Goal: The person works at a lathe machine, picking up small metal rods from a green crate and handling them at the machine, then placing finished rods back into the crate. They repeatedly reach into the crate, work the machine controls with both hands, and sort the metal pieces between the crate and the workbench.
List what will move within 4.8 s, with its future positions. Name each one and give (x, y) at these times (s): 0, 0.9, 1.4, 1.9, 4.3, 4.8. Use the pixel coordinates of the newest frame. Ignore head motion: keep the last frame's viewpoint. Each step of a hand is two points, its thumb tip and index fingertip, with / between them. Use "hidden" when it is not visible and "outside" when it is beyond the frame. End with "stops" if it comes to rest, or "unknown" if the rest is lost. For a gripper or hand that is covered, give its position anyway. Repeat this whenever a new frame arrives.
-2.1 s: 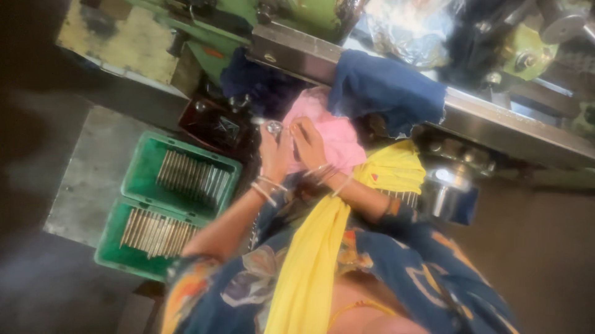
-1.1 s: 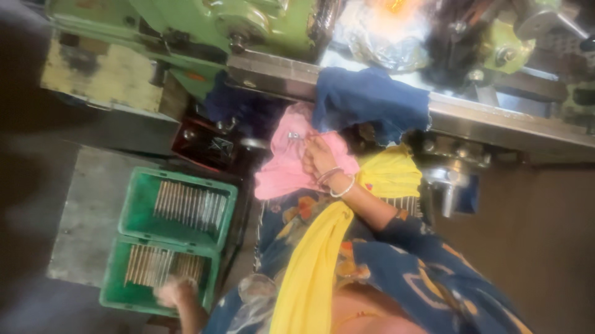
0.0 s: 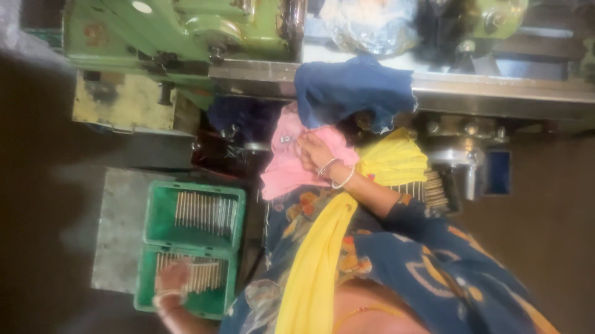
steel rod: (197, 264) (302, 154) (296, 153) (298, 166) hidden hidden
small metal clamp ring: (287, 140) (304, 126) (316, 151) hidden hidden hidden
small hex key: (297, 142) (316, 129) hidden hidden hidden hidden
left hand: (183, 260)/(181, 257) (307, 142)/(310, 128) (323, 159)/(323, 148) (339, 191)/(329, 189) outside unknown
right hand: (298, 139)/(303, 144) (323, 130)/(323, 130) (325, 145)/(316, 153) (331, 189)/(336, 203) (580, 9)/outside (578, 7)/outside

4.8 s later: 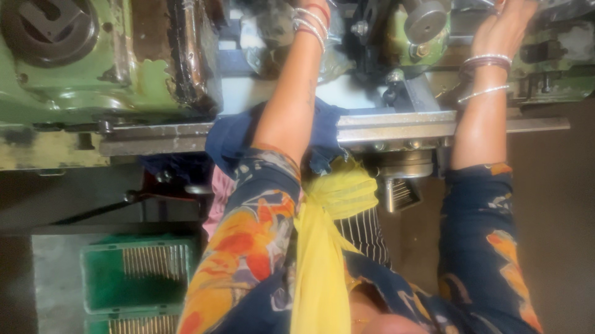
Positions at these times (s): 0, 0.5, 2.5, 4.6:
lathe lever with black knob: (487, 3) (471, 9) (482, 1) (482, 1)
right hand: (501, 18)/outside (490, 20)/(489, 14) (565, 107)/(567, 95) (194, 139)/(177, 135)

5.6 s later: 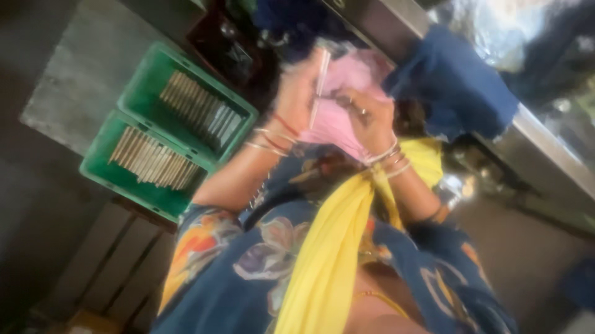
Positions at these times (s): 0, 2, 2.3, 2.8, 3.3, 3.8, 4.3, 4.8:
steel rod: (319, 85) (260, 69) (289, 83) (308, 99) (298, 115) (293, 119) hidden hidden
small metal clamp ring: (324, 45) (262, 62) (293, 79) (308, 97) (322, 123) (327, 134) (356, 80) (353, 87)
small hex key: (333, 97) hidden (317, 83) (324, 95) hidden hidden hidden hidden
left hand: (311, 53)/(327, 62) (277, 67)/(263, 57) (301, 82)/(295, 63) (317, 97)/(317, 79) (337, 127)/(331, 111) (337, 127)/(327, 109) (217, 99)/(215, 96) (134, 161)/(122, 156)
right hand: (355, 101)/(347, 92) outside (328, 93)/(322, 93) (332, 94)/(327, 104) (331, 121)/(333, 137) (346, 129)/(342, 135) (367, 94)/(365, 89) (367, 98)/(364, 90)

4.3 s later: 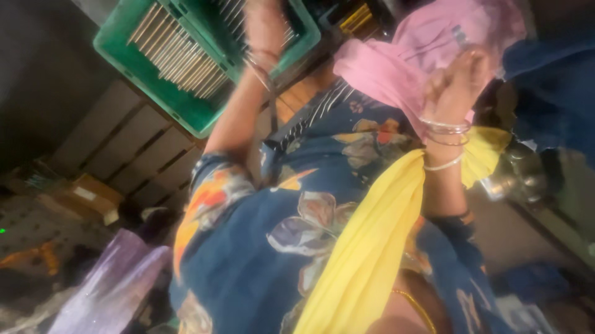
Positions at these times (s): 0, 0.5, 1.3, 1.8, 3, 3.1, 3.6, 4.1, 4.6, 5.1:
steel rod: hidden hidden hidden hidden (453, 90) (464, 95) (473, 86) outside hidden hidden
small metal clamp ring: (459, 35) (448, 41) (407, 36) (397, 31) (511, 73) (518, 78) (453, 110) hidden hidden hidden
small hex key: hidden hidden hidden hidden (529, 107) (531, 105) (569, 151) outside hidden hidden
left hand: outside (165, 48)/(151, 38) (205, 103)/(203, 104) (171, 42)/(165, 23) (507, 94)/(525, 81) (519, 102)/(539, 92) (487, 148)/(491, 142) outside outside outside
right hand: (464, 59)/(465, 51) (458, 62)/(459, 50) (427, 56)/(422, 55) (420, 53)/(413, 54) (527, 115)/(532, 114) (537, 113)/(531, 109) (451, 116)/(427, 134) outside/(589, 187) outside outside

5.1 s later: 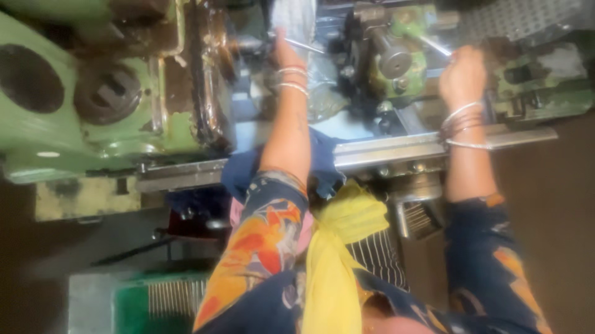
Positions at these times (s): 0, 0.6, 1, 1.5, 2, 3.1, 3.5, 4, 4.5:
steel rod: (301, 45) (299, 58) (300, 53) hidden hidden (210, 259) (205, 265) (198, 269) (217, 247)
steel rod: hidden (299, 50) (297, 42) (292, 41) (292, 40) hidden hidden hidden hidden
small metal clamp ring: hidden hidden hidden hidden hidden (218, 247) (229, 243) (229, 256) (213, 238)
lathe lever with black knob: (438, 46) (444, 35) (442, 37) (442, 44) (450, 39) (450, 39) hidden hidden hidden
left hand: (274, 17)/(280, 21) (272, 27)/(283, 35) (263, 23)/(277, 28) (260, 19)/(276, 22) (327, 59)/(318, 55) (221, 246)/(205, 242) (224, 248)/(216, 243) (226, 255)/(219, 251) (225, 236)/(211, 228)
right hand: (461, 59)/(458, 50) (475, 42)/(469, 37) (470, 47)/(465, 43) (458, 63)/(458, 53) unknown

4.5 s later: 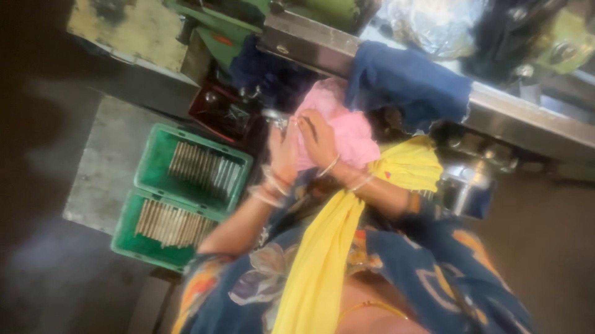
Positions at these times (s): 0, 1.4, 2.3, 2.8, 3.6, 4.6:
steel rod: hidden hidden hidden (224, 100) (335, 145) (305, 133)
small metal clamp ring: (282, 122) (308, 115) (303, 116) (317, 110) (347, 112) (331, 148)
small hex key: (296, 121) (319, 119) (314, 119) (326, 116) (360, 115) hidden
left hand: (295, 126)/(283, 112) (195, 239)/(192, 239) (189, 229)/(186, 230) (233, 121)/(233, 112) (343, 124)/(349, 109) (344, 151)/(330, 146)
right hand: (303, 123)/(300, 122) (321, 123)/(323, 122) (318, 121)/(317, 122) (329, 116)/(324, 125) (366, 122)/(369, 115) (336, 144)/(323, 143)

